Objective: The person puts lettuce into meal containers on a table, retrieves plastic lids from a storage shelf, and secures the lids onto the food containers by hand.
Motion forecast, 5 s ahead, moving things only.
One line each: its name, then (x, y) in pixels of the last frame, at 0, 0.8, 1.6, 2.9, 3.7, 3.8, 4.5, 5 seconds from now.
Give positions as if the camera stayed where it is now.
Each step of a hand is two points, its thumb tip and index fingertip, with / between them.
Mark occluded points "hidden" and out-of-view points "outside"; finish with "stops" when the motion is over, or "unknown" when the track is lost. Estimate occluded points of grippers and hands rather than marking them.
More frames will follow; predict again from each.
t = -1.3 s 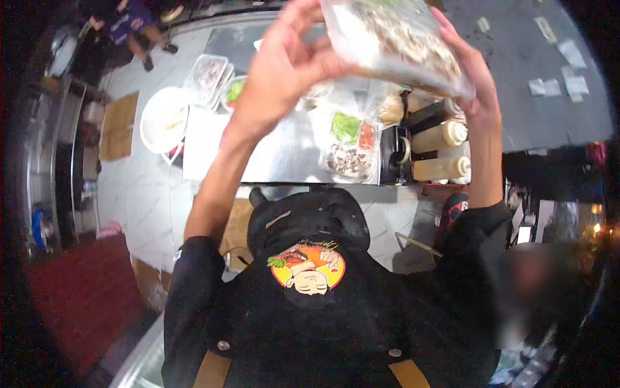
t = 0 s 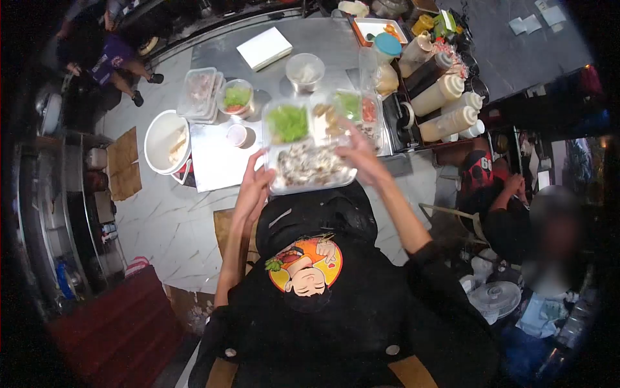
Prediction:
clear meal container with lettuce and brown side dish: (308, 144) (288, 137) (288, 132) (289, 132) (344, 112) stops
clear meal container with lettuce and tomato: (358, 116) (350, 123) outside (243, 155) (223, 181) (222, 186) (245, 152) (281, 127)
round clear tub with white contents: (304, 72) (304, 72) (304, 72) (304, 72) (304, 72) (304, 72) (355, 70) (357, 72)
left hand: (273, 173)/(266, 150) (290, 148)/(284, 136) outside (217, 181)/(219, 172) (207, 212)/(204, 208) (206, 214)/(203, 211) (228, 178)/(228, 174) (270, 140)/(262, 138)
right hand: (332, 152)/(342, 118) (366, 122)/(369, 121) outside (298, 140)/(310, 141) (323, 142)/(326, 108) (319, 129)/(325, 95) (346, 75)/(345, 47) (315, 132)/(317, 115)

